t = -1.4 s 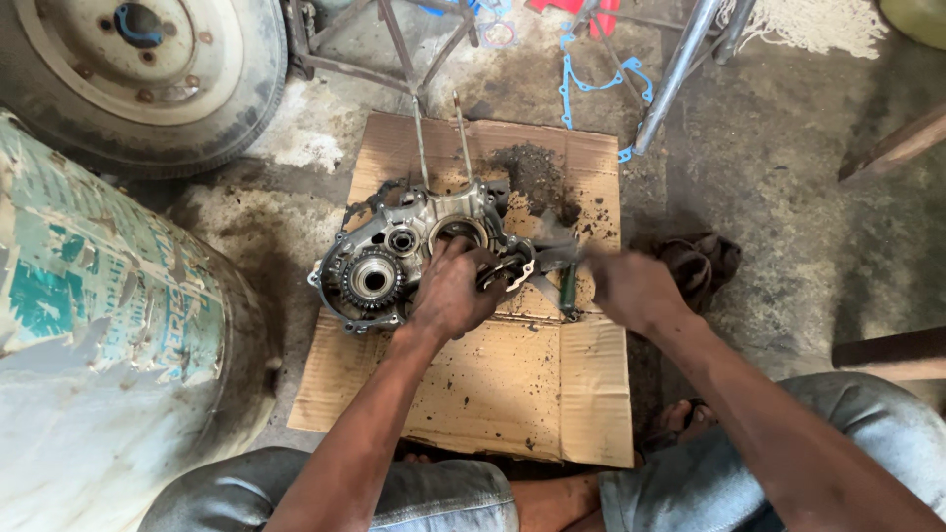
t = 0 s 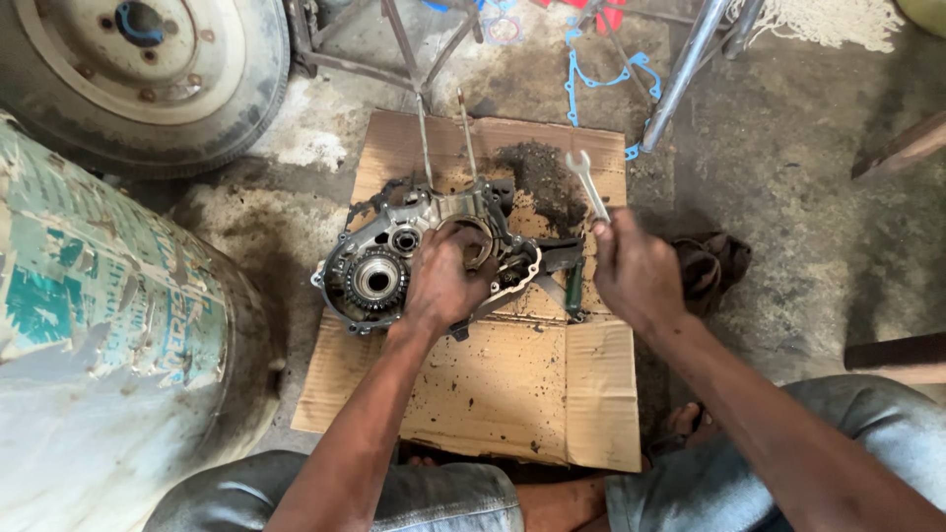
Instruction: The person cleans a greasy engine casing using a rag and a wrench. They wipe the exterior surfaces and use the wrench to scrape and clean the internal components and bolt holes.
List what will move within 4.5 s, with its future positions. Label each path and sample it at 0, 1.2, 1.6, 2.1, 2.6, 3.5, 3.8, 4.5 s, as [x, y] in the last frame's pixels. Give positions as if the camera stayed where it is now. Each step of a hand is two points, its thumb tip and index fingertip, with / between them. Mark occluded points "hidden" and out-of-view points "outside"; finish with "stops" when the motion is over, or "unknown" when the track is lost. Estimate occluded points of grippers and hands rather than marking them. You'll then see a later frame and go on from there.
silver open-end wrench: [596, 201] [581, 228] [562, 268] [556, 242] [575, 214] [574, 219] [576, 212] [561, 253]
left hand: [487, 272]/[484, 247] [484, 273]/[483, 250] [488, 273]/[481, 245] [488, 277]/[484, 254] [485, 277]/[479, 249] [487, 273]/[485, 253] [486, 271]/[485, 248] [487, 266]/[477, 218]
right hand: [603, 226]/[600, 237] [581, 251]/[583, 267] [569, 278]/[577, 280] [560, 264]/[564, 269] [581, 241]/[584, 247] [578, 242]/[583, 250] [582, 236]/[579, 239] [567, 258]/[573, 260]

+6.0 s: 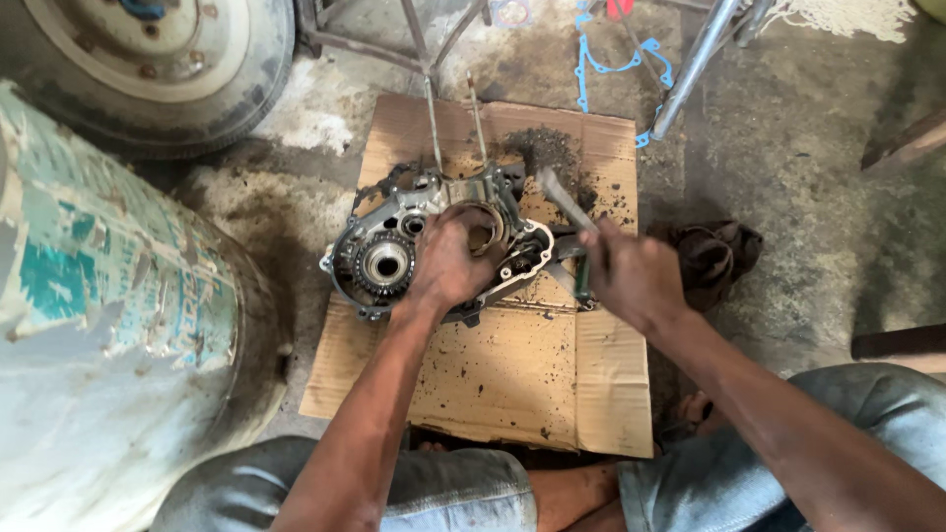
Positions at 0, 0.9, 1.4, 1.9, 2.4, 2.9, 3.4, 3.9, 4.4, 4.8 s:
silver open-end wrench: [576, 214] [572, 198] [566, 225] [545, 176] [544, 183] [548, 207] [545, 177] [540, 180] [548, 160] [564, 158]
left hand: [498, 257]/[493, 232] [495, 254]/[491, 235] [497, 252]/[486, 227] [489, 243]/[486, 222] [485, 230]/[474, 206] [482, 224]/[472, 196] [475, 222]/[470, 197] [481, 222]/[473, 196] [478, 216]/[463, 186] [472, 214]/[453, 186]
right hand: [589, 236]/[592, 238] [586, 223]/[594, 229] [573, 226]/[575, 217] [573, 182]/[572, 182] [562, 194]/[567, 190] [563, 211]/[585, 214] [564, 190]/[576, 190] [555, 191]/[561, 192] [571, 179]/[564, 173] [596, 190]/[579, 177]

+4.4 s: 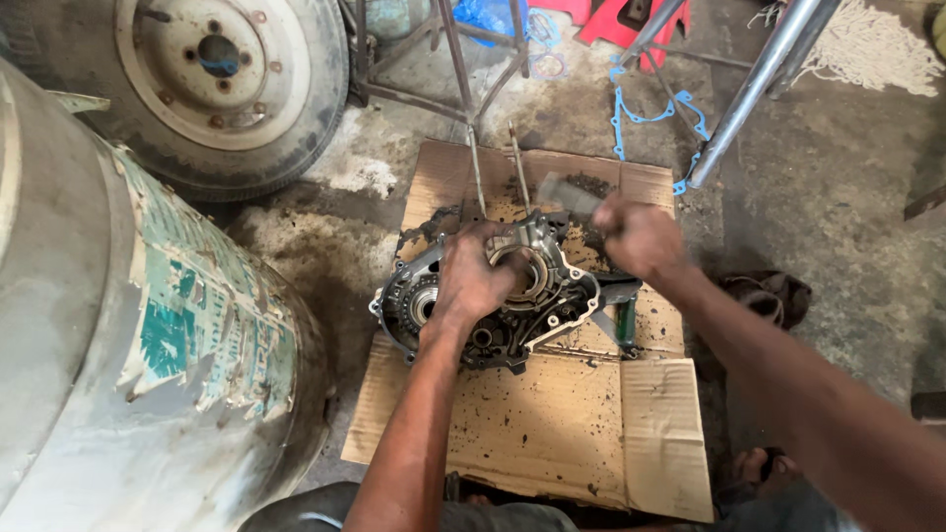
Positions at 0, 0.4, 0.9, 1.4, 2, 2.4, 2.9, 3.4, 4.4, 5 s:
silver open-end wrench: [587, 204] [601, 201] [596, 201] [609, 188] [593, 201] [584, 220] [578, 225] [582, 219] [577, 222] [588, 206]
right hand: [610, 223]/[602, 216] [633, 233]/[615, 219] [629, 239]/[608, 220] [628, 221]/[617, 203] [609, 216]/[614, 224] [602, 235]/[612, 235] [590, 235]/[599, 233] [604, 239]/[605, 232] [603, 251]/[593, 228] [602, 225]/[605, 234]

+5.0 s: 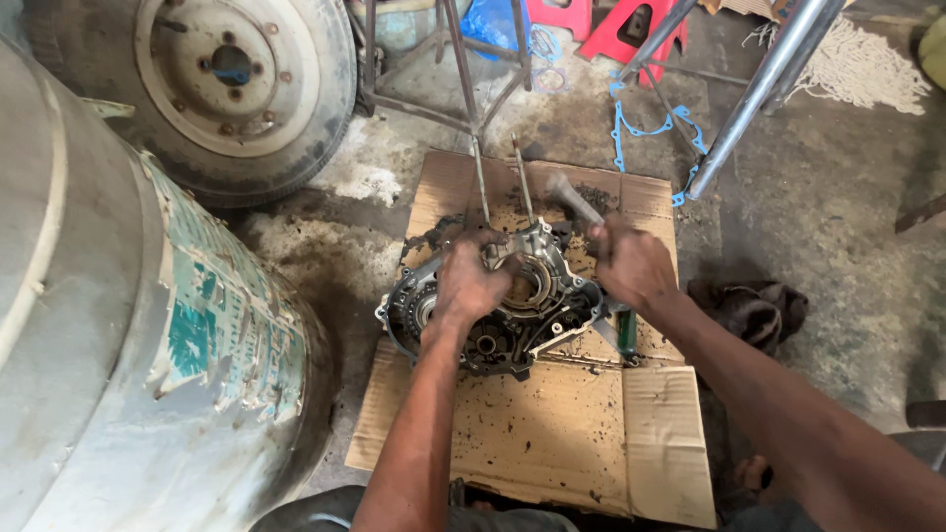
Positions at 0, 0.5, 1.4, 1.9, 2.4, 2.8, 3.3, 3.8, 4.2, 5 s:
silver open-end wrench: [588, 213] [598, 223] [577, 227] [569, 233] [584, 225] [589, 260] [631, 296] [610, 327] [631, 295] [643, 265]
left hand: [519, 262]/[503, 240] [518, 263]/[498, 238] [520, 271]/[501, 241] [520, 273]/[502, 240] [517, 271]/[502, 244] [516, 272]/[499, 245] [529, 293]/[521, 264] [556, 349]/[541, 278] [569, 345]/[535, 261] [568, 340]/[518, 340]
right hand: [602, 232]/[604, 241] [625, 245]/[608, 240] [630, 247]/[603, 226] [617, 239]/[590, 221] [622, 232]/[614, 225] [613, 276]/[606, 263] [646, 306]/[645, 302] [631, 346]/[632, 343] [648, 307]/[650, 309] [662, 280]/[662, 281]

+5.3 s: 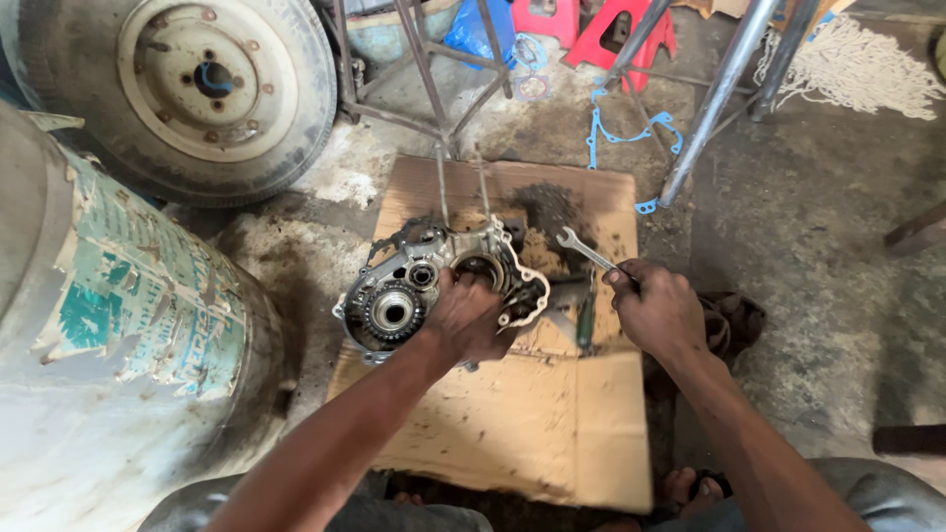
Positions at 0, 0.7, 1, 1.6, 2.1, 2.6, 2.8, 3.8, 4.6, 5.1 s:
silver open-end wrench: [597, 257] [548, 338] [549, 336] [558, 320] [563, 306] [546, 326] [540, 330] [504, 336] [509, 326] [504, 334]
greasy metal engine casing: [442, 291] [464, 277] [466, 275] [462, 274] [459, 277] stops
curved dark gasket scrap: hidden hidden hidden hidden hidden [451, 306] [438, 350] [445, 443] stops
left hand: [512, 332]/[480, 323] [479, 343]/[453, 290] [495, 343]/[484, 280] [480, 339]/[494, 277] [478, 344]/[473, 266] [465, 336]/[451, 269] [432, 374]/[462, 322] [423, 357]/[448, 279] [421, 354]/[448, 279] [427, 347]/[445, 270]
right hand: [614, 274]/[614, 278] [571, 359]/[567, 352] [574, 353]/[571, 355] [576, 339]/[579, 340] [583, 325]/[584, 336] [563, 338]/[571, 343] [555, 343]/[565, 352] [527, 366]/[529, 358] [533, 357]/[534, 355] [529, 370]/[533, 371]

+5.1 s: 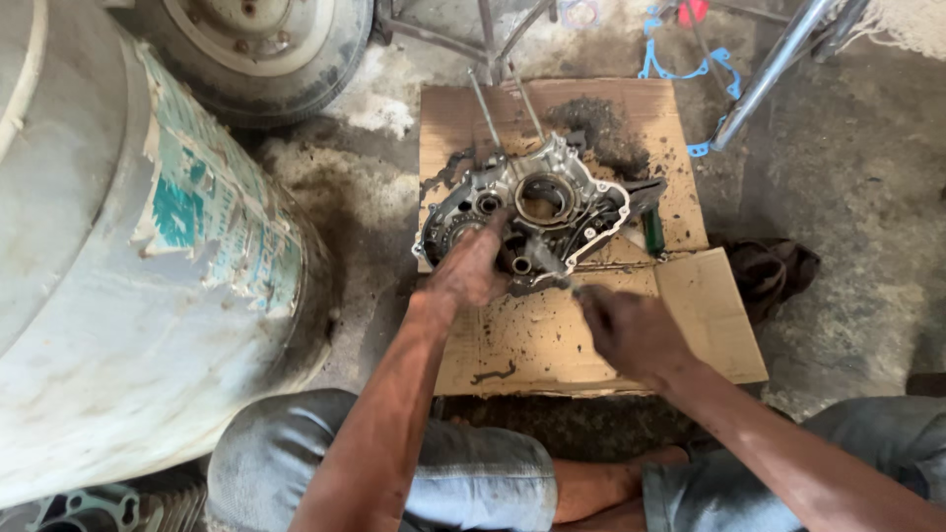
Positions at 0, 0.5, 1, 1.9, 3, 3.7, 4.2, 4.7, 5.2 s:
silver open-end wrench: [560, 272] [588, 256] [543, 263] [530, 294] [532, 289] [550, 259] [527, 289] [531, 285] [522, 287]
left hand: [487, 278]/[506, 205] [480, 284]/[514, 218] [447, 279]/[470, 226] [461, 279]/[488, 231] [468, 274]/[486, 224] [462, 269]/[481, 223] [456, 265]/[466, 229] [455, 275]/[463, 247] [441, 267]/[456, 231]
right hand: [585, 307]/[586, 309] [600, 279]/[607, 285] [558, 293]/[561, 301] [549, 315]/[549, 309] [548, 309]/[553, 305] [571, 288]/[573, 296] [542, 309]/[544, 310] [546, 306]/[551, 301] [536, 308]/[547, 311]

